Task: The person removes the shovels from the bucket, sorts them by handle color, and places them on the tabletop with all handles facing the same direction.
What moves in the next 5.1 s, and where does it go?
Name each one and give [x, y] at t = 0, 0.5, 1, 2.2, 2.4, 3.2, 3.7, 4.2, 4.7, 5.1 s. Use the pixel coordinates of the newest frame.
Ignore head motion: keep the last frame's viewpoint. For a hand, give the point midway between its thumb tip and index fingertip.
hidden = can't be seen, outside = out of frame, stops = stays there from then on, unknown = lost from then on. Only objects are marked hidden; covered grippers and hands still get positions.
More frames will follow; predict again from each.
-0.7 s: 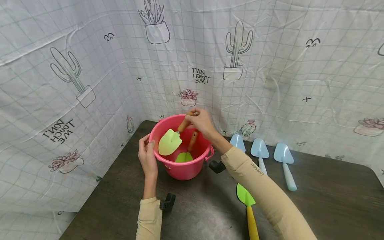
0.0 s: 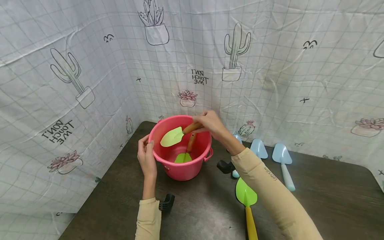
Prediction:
pale green shovel with wooden handle: [181, 133] [185, 130] [188, 126] [198, 119] [200, 118] [206, 118] [213, 119] [219, 121] [232, 124] [240, 124]
right hand: [203, 122] [206, 122] [207, 122] [209, 126] [210, 126] [216, 128] [221, 130] [228, 131] [241, 133] [249, 135]

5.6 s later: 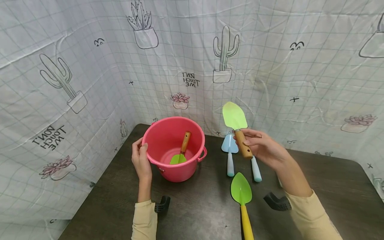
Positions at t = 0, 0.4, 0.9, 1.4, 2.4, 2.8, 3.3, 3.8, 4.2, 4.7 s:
pale green shovel with wooden handle: [237, 128] [242, 132] [248, 136] [251, 141] [263, 158] [266, 166] [271, 179] [275, 188] [276, 192] [277, 198]
right hand: [245, 137] [250, 140] [256, 144] [260, 150] [271, 165] [274, 173] [280, 184] [282, 194] [283, 198] [285, 204]

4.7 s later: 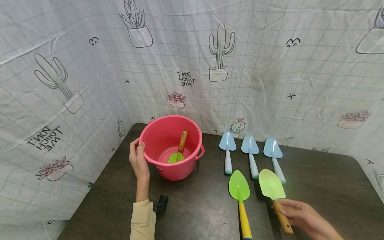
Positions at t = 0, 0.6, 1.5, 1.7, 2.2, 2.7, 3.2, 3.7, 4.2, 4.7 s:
pale green shovel with wooden handle: [275, 198] [276, 222] [269, 222] [271, 216] [272, 215] [269, 216] [270, 216] [265, 214] stops
right hand: [283, 204] [282, 210] [279, 211] [279, 209] [279, 211] [280, 214] [279, 215] [285, 205] [285, 189] [280, 182]

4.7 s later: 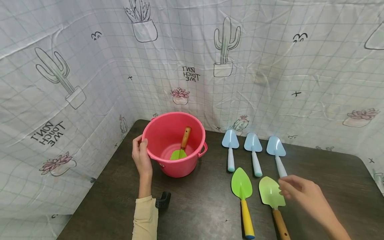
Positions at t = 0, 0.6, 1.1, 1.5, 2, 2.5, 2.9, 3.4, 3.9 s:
right hand: [284, 180] [276, 171] [267, 157] [258, 144] [246, 137] [235, 133] [231, 132] [222, 131] [213, 126]

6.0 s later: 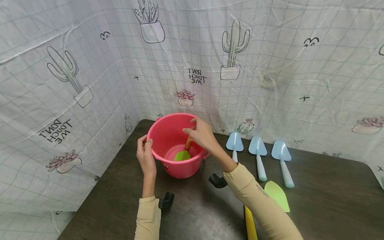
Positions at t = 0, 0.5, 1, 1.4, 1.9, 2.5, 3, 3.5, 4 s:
right hand: [194, 126] [194, 128] [194, 127] [193, 131] [193, 133] [192, 132] [191, 130] [188, 137] [186, 143]

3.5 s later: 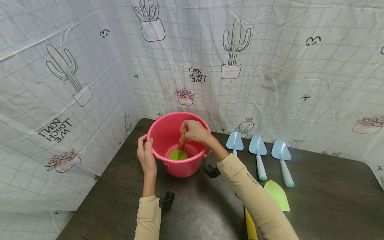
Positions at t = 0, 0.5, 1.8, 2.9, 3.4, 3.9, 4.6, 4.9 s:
bright green pointed shovel with wooden handle: [181, 149] [179, 150] [176, 144] [188, 130] [193, 127] [197, 119] [205, 119] [218, 118]
right hand: [189, 136] [186, 142] [183, 131] [203, 113] [216, 111] [221, 116] [227, 120] [227, 122]

